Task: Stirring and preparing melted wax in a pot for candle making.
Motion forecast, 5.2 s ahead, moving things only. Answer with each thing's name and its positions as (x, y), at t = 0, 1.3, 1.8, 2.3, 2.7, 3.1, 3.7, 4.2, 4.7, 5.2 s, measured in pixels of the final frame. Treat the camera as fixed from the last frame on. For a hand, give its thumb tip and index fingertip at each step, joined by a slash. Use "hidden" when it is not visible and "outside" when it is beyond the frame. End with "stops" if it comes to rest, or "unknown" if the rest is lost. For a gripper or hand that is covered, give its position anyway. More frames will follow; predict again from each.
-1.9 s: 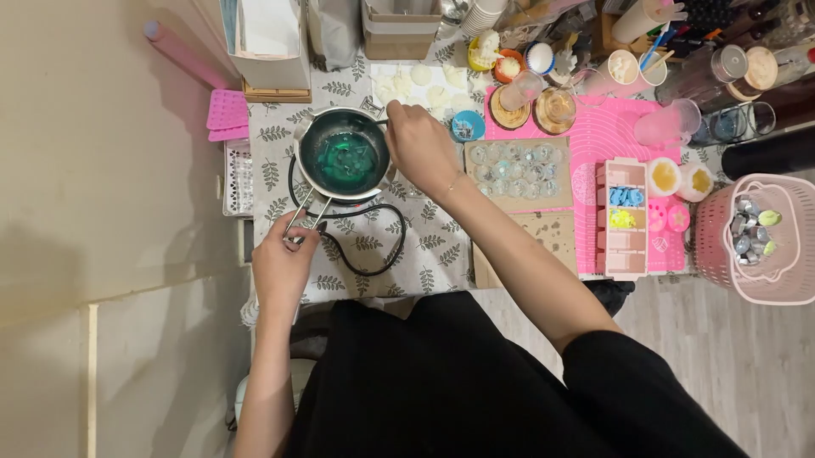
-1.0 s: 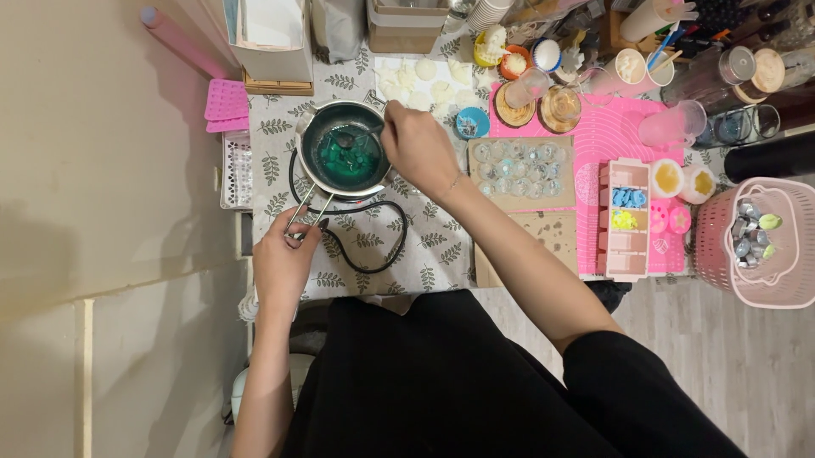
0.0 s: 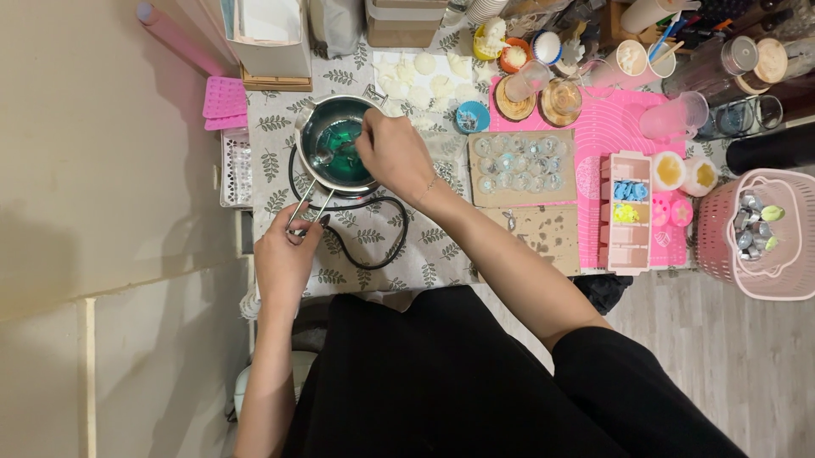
metal spoon: (353, 137) (360, 169) (361, 164) (360, 166) (358, 166) (359, 171) (387, 137) (383, 128) (380, 120) (388, 142)
right hand: (362, 134)/(368, 135) (401, 167)/(397, 176) (404, 168)/(400, 176) (398, 168)/(397, 174) (393, 168)/(395, 173) (382, 172)/(386, 173) (403, 143)/(411, 139) (397, 130)/(405, 125) (394, 123)/(393, 115) (411, 147)/(418, 140)

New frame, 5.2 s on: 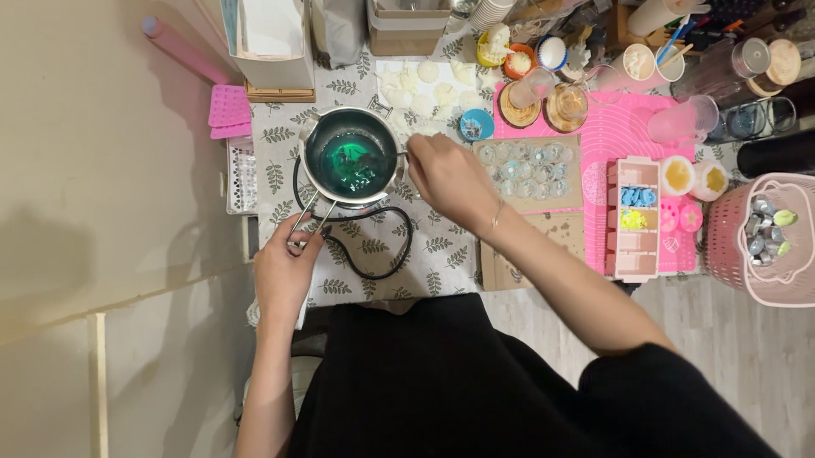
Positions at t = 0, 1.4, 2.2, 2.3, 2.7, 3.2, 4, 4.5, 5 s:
metal spoon: (386, 155) (595, 106) (568, 89) (566, 91) stops
small clear plastic box of metal wick tabs: (448, 167) (448, 167) (456, 183) (452, 184) (453, 194) (539, 167) (622, 114) (633, 117) (633, 117)
left hand: (319, 238)/(307, 214) (417, 228)/(393, 186) (475, 223)/(464, 187) (454, 208)/(452, 173) (457, 221)/(442, 183) (580, 224)/(552, 148) (490, 191)/(485, 190) (507, 211)/(455, 189) (449, 273)/(393, 263)
right hand: (409, 159)/(417, 152) (618, 133)/(609, 136) (574, 85)/(571, 93) (574, 87)/(570, 95) (517, 187)/(509, 184) (561, 169)/(541, 170) (633, 99)/(641, 104) (385, 4)/outside outside

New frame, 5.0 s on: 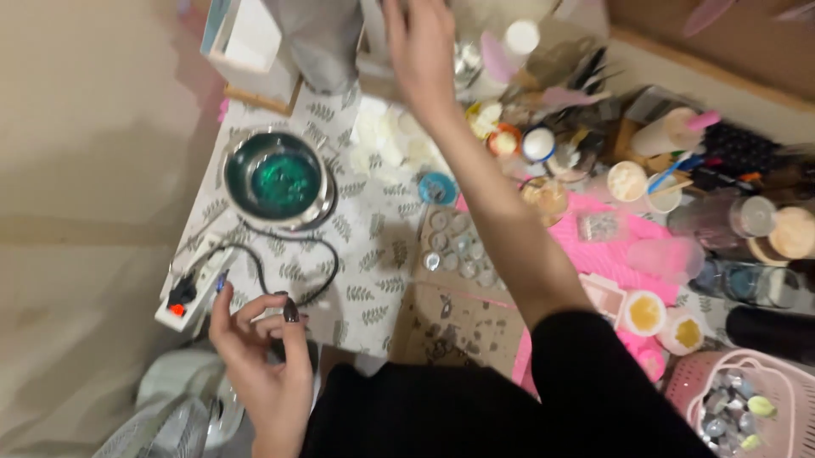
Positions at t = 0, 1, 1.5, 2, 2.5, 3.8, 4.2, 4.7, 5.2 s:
translucent white wax slab: (377, 28) (226, 201) (206, 164) (214, 151) (135, 155) (219, 171) (230, 162) (211, 142) (144, 138)
left hand: (291, 318)/(224, 284) (269, 211)/(262, 197) (243, 170)/(256, 166) (244, 157)/(260, 173) (201, 174)/(209, 152) (251, 176)/(251, 157) (253, 143)/(266, 183) (234, 146)/(262, 169) (192, 146)/(203, 144)
right hand: (390, 0)/(400, 8) (299, 210)/(308, 188) (279, 159)/(287, 161) (306, 154)/(310, 146) (284, 168)/(291, 168) (282, 178)/(287, 159) (292, 161)/(283, 167) (294, 165)/(287, 156) (281, 187)/(288, 181)

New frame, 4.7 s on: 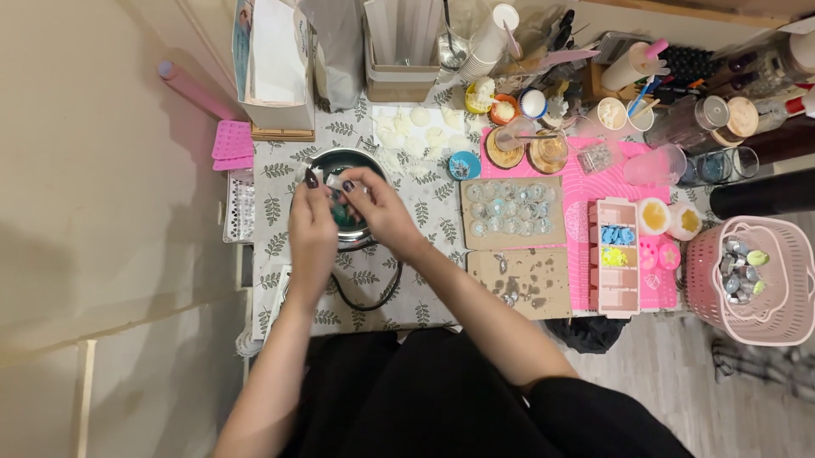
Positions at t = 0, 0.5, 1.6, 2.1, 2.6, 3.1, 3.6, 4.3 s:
translucent white wax slab: (321, 177) (291, 184) (333, 193) (341, 185) (331, 182) (335, 182) (328, 168) (340, 177)
left hand: (306, 183)/(328, 196) (278, 193)/(278, 190) (331, 197)/(321, 197) (325, 182)/(312, 191) (311, 173)/(316, 193) (318, 177)/(339, 198) (306, 163)/(326, 192) (331, 181)/(335, 182)
right hand: (350, 184)/(339, 180) (333, 211)/(335, 204) (344, 205)/(339, 193) (343, 188)/(351, 182) (354, 182)/(354, 182) (361, 178)/(350, 184) (346, 185)/(343, 163) (348, 191)/(349, 173)

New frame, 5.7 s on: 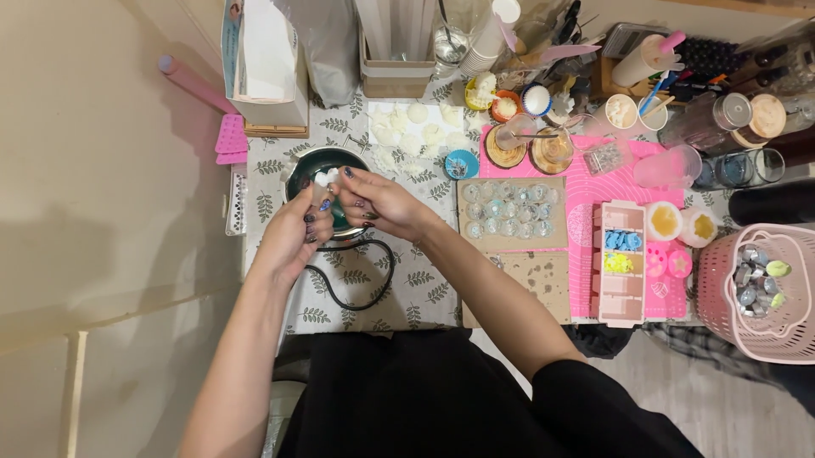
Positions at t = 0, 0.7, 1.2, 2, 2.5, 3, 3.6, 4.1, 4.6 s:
translucent white wax slab: (325, 179) (326, 175) (315, 177) (317, 168) (318, 166) (335, 161) (338, 164) (340, 181) (334, 197)
left hand: (306, 184)/(327, 196) (306, 170)/(308, 194) (296, 170)/(302, 206) (296, 157)/(297, 196) (295, 161)/(307, 199) (317, 176)/(317, 175) (318, 165)/(324, 189) (323, 172)/(312, 176) (311, 195)/(301, 175)
right hand: (348, 171)/(339, 192) (344, 161)/(338, 177) (331, 164)/(332, 189) (328, 187)/(320, 173) (327, 180)/(314, 169) (339, 175)/(335, 166) (345, 173)/(336, 159) (346, 194)/(345, 176) (354, 185)/(353, 177)

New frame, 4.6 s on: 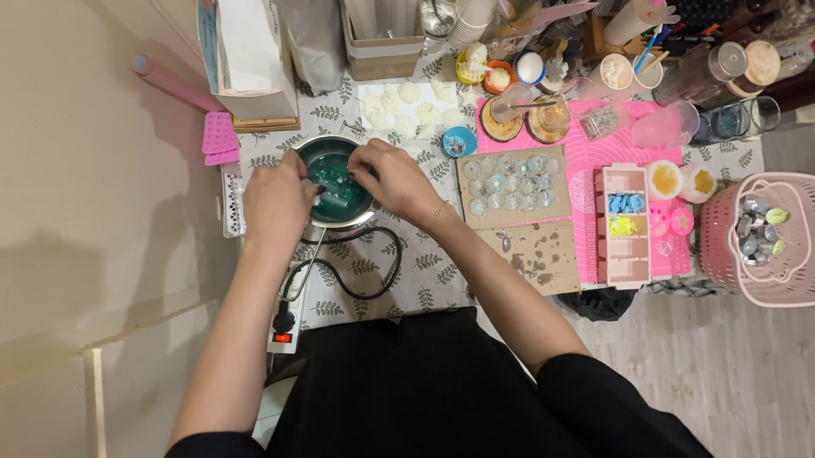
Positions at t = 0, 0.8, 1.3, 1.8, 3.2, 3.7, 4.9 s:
metal spoon: (527, 106) (527, 106) (527, 106) (527, 106) (527, 106) (535, 100) (369, 142)
left hand: (312, 187)/(300, 168) (314, 189)/(311, 180) (300, 191)/(304, 180) (317, 184)/(318, 180) (499, 136)/(470, 120) (453, 194)/(432, 166) (331, 250)/(305, 240)
right hand: (356, 174)/(355, 165) (356, 153)/(355, 151) (361, 155)/(354, 153) (389, 149)/(379, 156) (532, 164)/(533, 110) (558, 108)/(533, 122) (384, 149)/(375, 142)

